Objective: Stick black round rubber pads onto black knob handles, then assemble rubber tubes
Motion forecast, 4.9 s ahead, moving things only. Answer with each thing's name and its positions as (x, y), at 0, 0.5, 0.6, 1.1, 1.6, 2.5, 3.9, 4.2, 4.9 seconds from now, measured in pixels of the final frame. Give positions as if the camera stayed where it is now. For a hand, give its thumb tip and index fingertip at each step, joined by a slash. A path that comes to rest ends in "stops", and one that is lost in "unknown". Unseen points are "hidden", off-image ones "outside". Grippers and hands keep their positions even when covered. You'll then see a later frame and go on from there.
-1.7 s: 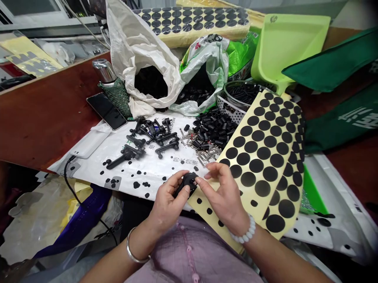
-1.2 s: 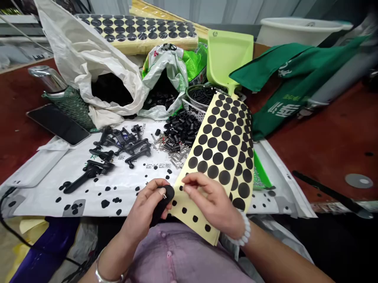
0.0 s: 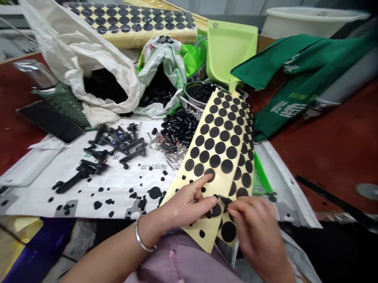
black knob handle: (213, 210) (150, 165) (141, 168) stops
black knob handle: (133, 154) (133, 154) (133, 154) (133, 154) (133, 154) (133, 154) (138, 149) (139, 146) (164, 180)
black round rubber pad: (225, 201) (221, 192) (210, 191) (187, 193) (190, 199) (241, 196) hidden hidden (178, 186)
left hand: (216, 199)/(211, 175) (159, 169)/(158, 154) (172, 178)/(172, 163) (190, 193)/(193, 178) (185, 190)/(187, 170) (221, 198)/(231, 172) (136, 156)/(138, 146) (142, 152)/(141, 140) (169, 185)/(168, 167)
right hand: (234, 208)/(230, 209) (233, 191)/(229, 193) (221, 184)/(211, 181) (198, 194)/(195, 200) (198, 214)/(191, 217) (247, 211)/(247, 213) unknown

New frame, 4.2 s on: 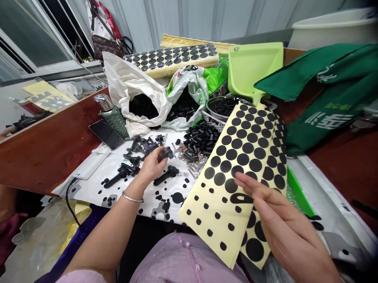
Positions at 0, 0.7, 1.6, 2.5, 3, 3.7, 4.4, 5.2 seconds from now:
black knob handle: (165, 154) (187, 185) (186, 190) (184, 198) (184, 197) (187, 196) (175, 191) (167, 182)
black round rubber pad: hidden (201, 189) (198, 194) (189, 195) (191, 194) (191, 194) (177, 191) hidden
left hand: (167, 159)/(167, 149) (192, 189)/(190, 173) (191, 200)/(189, 180) (190, 209)/(192, 182) (191, 203)/(193, 183) (189, 198)/(192, 186) (185, 192)/(180, 179) (228, 185)/(230, 178)

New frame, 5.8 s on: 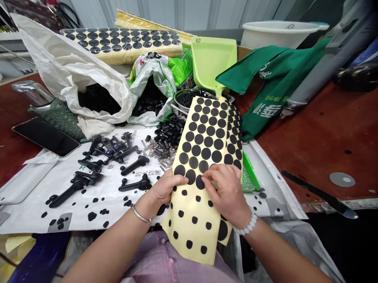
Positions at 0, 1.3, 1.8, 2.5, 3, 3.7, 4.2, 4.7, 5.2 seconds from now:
black knob handle: (128, 153) (130, 149) (150, 174) (176, 205) (171, 198) (171, 201) (173, 197) (172, 197) (170, 203)
black round rubber pad: (201, 182) (199, 190) (192, 151) (184, 176) (177, 197) (176, 198) (176, 195) (174, 196) (170, 204)
left hand: (190, 182)/(193, 172) (129, 154)/(132, 147) (148, 172)/(151, 165) (174, 223)/(178, 184) (173, 210)/(173, 183) (173, 214)/(176, 185) (172, 202)/(175, 186) (171, 201)/(174, 188) (167, 196)/(171, 192)
right hand: (206, 176)/(203, 180) (209, 198)/(209, 198) (189, 192)/(192, 168) (179, 211)/(187, 177) (184, 189)/(179, 187) (182, 192)/(185, 200) (181, 192)/(184, 200) (181, 192)/(182, 198) (168, 194)/(169, 194)

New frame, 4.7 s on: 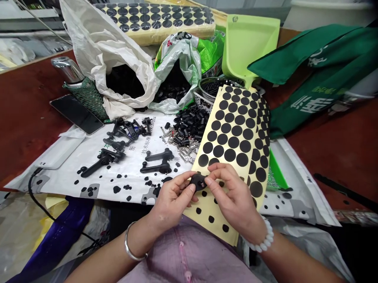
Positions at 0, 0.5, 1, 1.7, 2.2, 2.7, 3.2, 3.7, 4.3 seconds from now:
yellow sheet of round black pads: (226, 157) (226, 157) (226, 157) (224, 159) (223, 164) (218, 164) (220, 160) stops
black knob handle: (194, 182) (193, 187) (162, 155) (149, 161) stops
black round rubber pad: (198, 181) (195, 187) (167, 154) hidden hidden hidden hidden hidden hidden
black round rubber pad: hidden hidden (215, 163) (215, 163) (217, 168) (211, 183) (209, 176) (205, 173) (206, 171)
left hand: (196, 185)/(197, 174) (193, 180)/(195, 177) (161, 155)/(162, 146) (215, 162)/(212, 158) (217, 166)/(216, 165) (209, 156)/(211, 159) (202, 160)/(202, 152) (204, 170)/(207, 166) (200, 171)/(208, 159)
right hand: (209, 178)/(208, 183) (197, 178)/(195, 178) (221, 177)/(215, 173) (222, 164)/(219, 159) (223, 164)/(217, 163) (219, 187)/(215, 191) (218, 172)/(220, 180) (215, 171)/(215, 180) (215, 177)/(210, 182)

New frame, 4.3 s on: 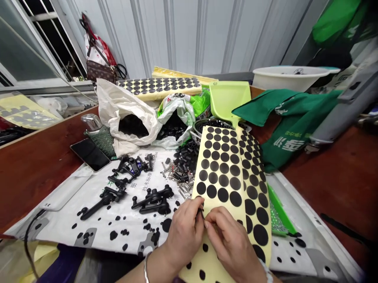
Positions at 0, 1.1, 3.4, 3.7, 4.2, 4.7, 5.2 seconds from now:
black knob handle: hidden hidden (136, 214) (171, 218) (176, 221) (179, 224) (178, 229)
black round rubber pad: (203, 214) (231, 215) hidden (186, 222) (182, 222) (184, 224) (186, 226)
left hand: (197, 213)/(205, 199) (216, 213)/(225, 205) (137, 216)/(143, 198) (176, 230)/(174, 200) (182, 235)/(181, 203) (184, 237)/(183, 205) (186, 242)/(188, 208)
right hand: (211, 221)/(207, 228) (244, 228)/(242, 228) unknown

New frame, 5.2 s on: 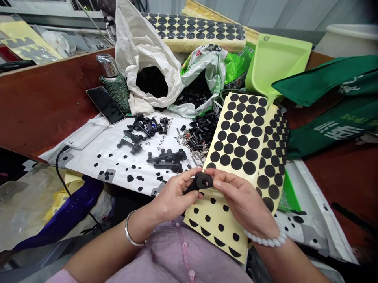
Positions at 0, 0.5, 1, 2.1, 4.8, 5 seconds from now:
left hand: (201, 194)/(206, 169) (201, 197)/(211, 175) (204, 198)/(212, 176) (201, 183)/(204, 176) (124, 194)/(125, 179) (201, 166)/(198, 157)
right hand: (214, 178)/(207, 176) (215, 181)/(212, 185) (216, 184)/(217, 191) (210, 181)/(220, 168) (241, 183)/(236, 179) (251, 185)/(246, 182)

